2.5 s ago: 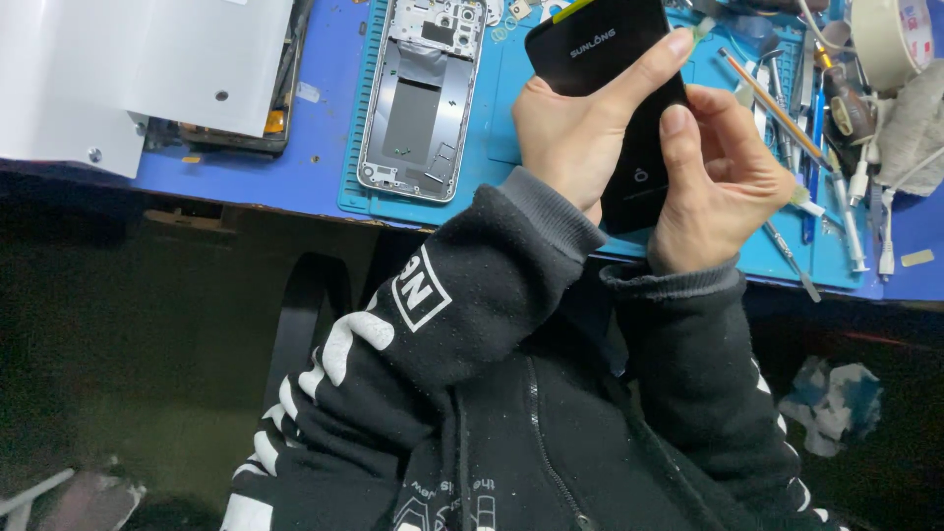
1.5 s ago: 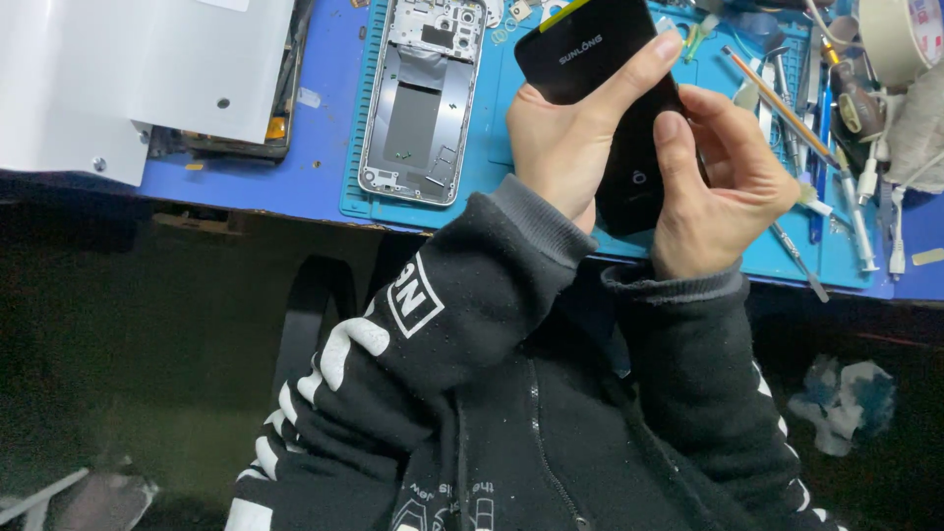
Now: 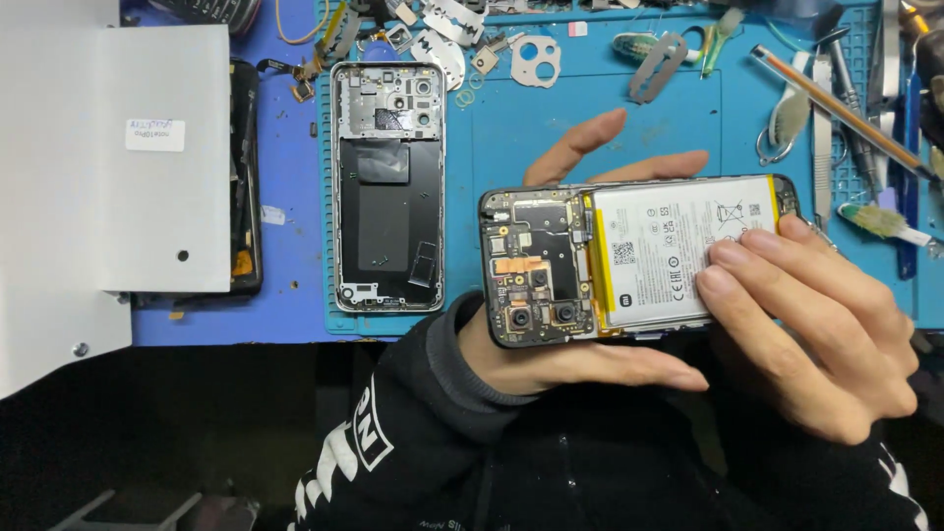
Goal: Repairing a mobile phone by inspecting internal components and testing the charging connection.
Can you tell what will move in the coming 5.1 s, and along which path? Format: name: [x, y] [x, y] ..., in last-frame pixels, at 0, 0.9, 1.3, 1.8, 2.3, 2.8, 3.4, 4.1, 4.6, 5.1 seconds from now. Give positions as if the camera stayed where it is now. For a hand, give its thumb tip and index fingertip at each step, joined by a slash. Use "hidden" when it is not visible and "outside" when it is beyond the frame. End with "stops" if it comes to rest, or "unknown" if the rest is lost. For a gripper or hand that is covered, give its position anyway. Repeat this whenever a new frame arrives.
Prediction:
black smartphone with exposed battery: [637, 258] [606, 249] [611, 269] [623, 269] [620, 248] [621, 281] [612, 277] [610, 278] [598, 267] [631, 244]
left hand: [683, 374]/[609, 138] [683, 352]/[608, 151] [724, 383]/[636, 161] [705, 370]/[616, 138] [701, 354]/[665, 158] [703, 371]/[623, 176] [680, 366]/[610, 169] [686, 365]/[616, 162] [670, 348]/[605, 157] [704, 343]/[639, 136]
right hand: [700, 298]/[707, 262] [764, 285]/[762, 232] [751, 325]/[745, 255] outside outside outside outside outside outside unknown

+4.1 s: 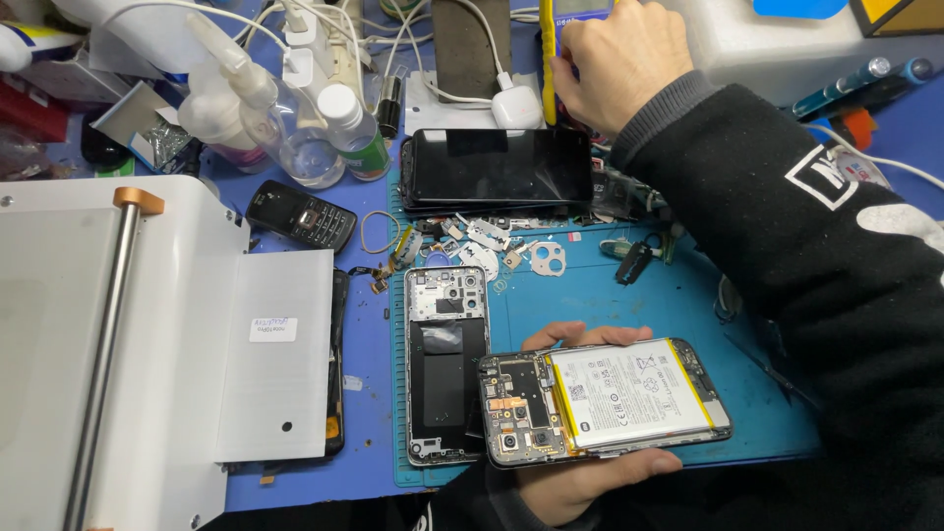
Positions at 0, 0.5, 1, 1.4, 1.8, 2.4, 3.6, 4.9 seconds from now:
black smartphone with exposed battery: [602, 401] [592, 394] [610, 375] [612, 367] [597, 357] [600, 357] [608, 358] [607, 372]
white USB-C charging cable: [875, 297] [875, 297] [875, 297] [875, 297] [875, 297] [875, 297] [875, 297] [900, 199]
left hand: [668, 461]/[589, 317] [655, 450]/[581, 315] [679, 444]/[599, 304] [672, 417]/[588, 283] [662, 404]/[573, 285] [663, 406]/[577, 280] [672, 407]/[587, 281] [668, 419]/[586, 294]
right hand: [559, 57]/[584, 49] [560, 87]/[579, 65] unknown

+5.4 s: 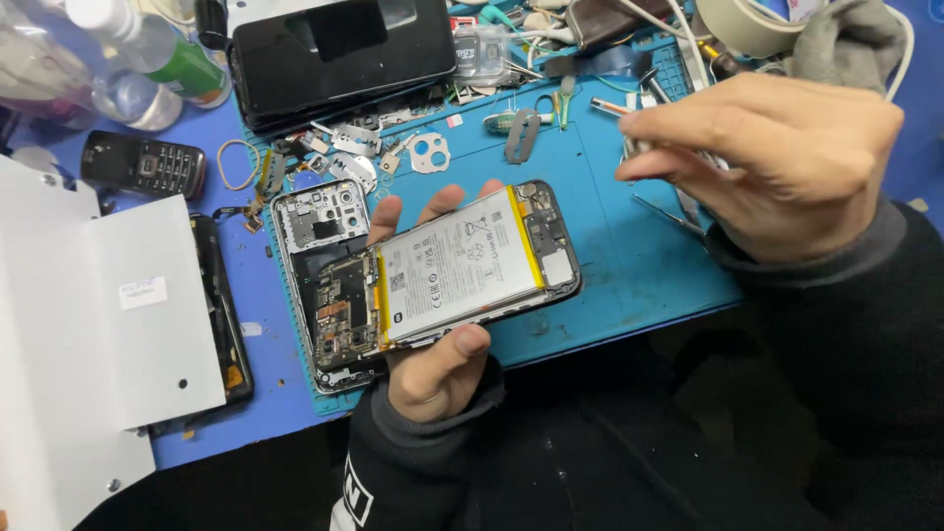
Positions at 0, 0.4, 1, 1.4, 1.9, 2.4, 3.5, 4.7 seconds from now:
black smartphone with exposed battery: [445, 276] [453, 266] [461, 262] [461, 268] [461, 267] [457, 270] [457, 233] [483, 162]
white USB-C charging cable: [690, 66] [605, 184] [598, 195] [593, 197] [594, 200] [589, 197] [687, 121] [679, 41]
left hand: [484, 327]/[398, 194] [510, 311]/[391, 193] [516, 310]/[403, 191] [536, 313]/[408, 184] [542, 313]/[432, 203] [544, 312]/[445, 222] [531, 249]/[444, 172] [483, 226]/[485, 182]
right hand: [646, 148]/[644, 110] [620, 189]/[602, 140] [616, 205]/[613, 165] [611, 207]/[608, 173] [614, 209]/[606, 177] [607, 207]/[600, 178] [566, 220]/[530, 187] [577, 130]/[552, 91]

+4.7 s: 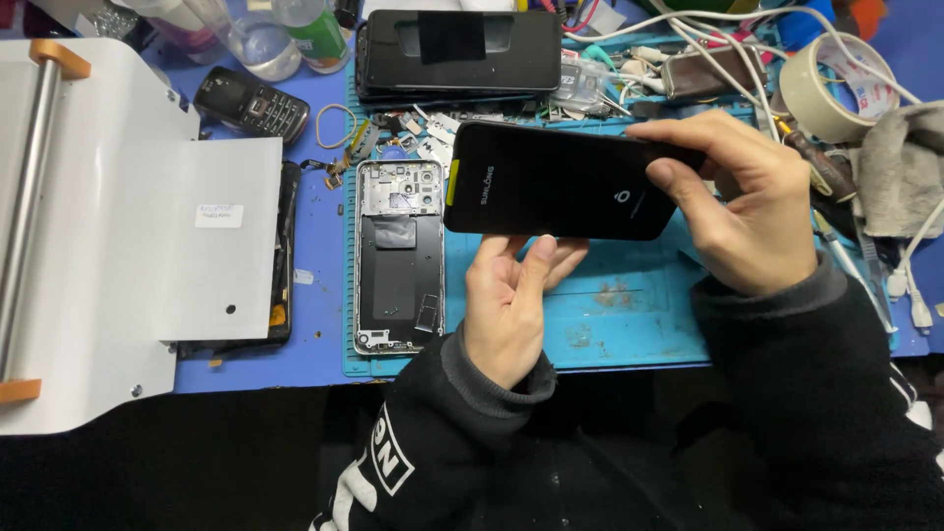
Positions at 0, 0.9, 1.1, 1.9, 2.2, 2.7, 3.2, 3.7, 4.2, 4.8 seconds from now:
white USB-C charging cable: [764, 111] [775, 115] [776, 113] [787, 118] [788, 117] [786, 115] [786, 116] stops

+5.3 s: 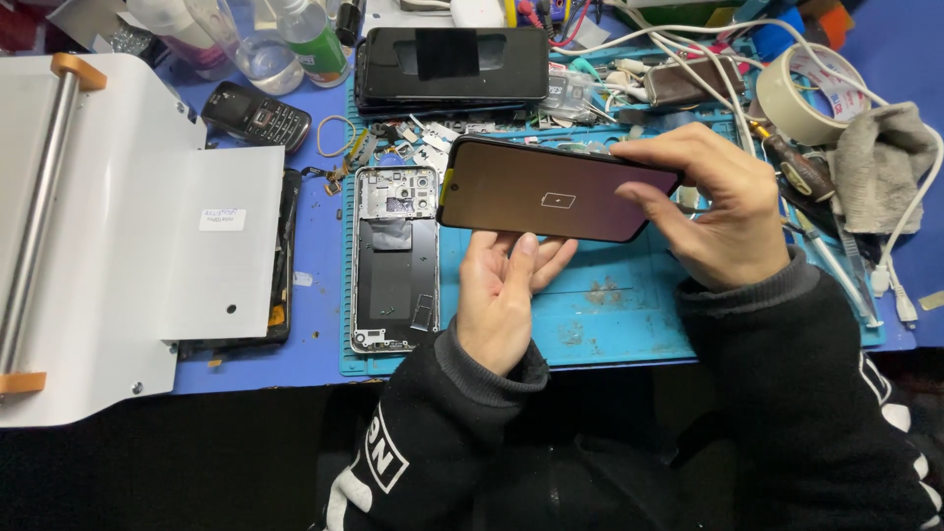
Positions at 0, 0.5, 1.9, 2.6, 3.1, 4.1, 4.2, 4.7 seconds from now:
black smartphone with exposed battery: [553, 190] [538, 220] [545, 217] [543, 220] [534, 225] [545, 231] stops
white USB-C charging cable: [745, 130] [686, 130] [629, 98] [605, 62] [584, 68] stops
left hand: [529, 234]/[537, 204] [543, 243]/[529, 206] [539, 271]/[541, 228] [479, 271]/[521, 249] [454, 276]/[517, 252] [576, 377]/[615, 380] stops
right hand: [627, 187]/[624, 147] [609, 222]/[602, 191] [597, 191]/[537, 159] [570, 208]/[528, 178] [559, 212]/[518, 185] [572, 225]/[536, 183] [573, 227]/[539, 184] [583, 227]/[552, 184]

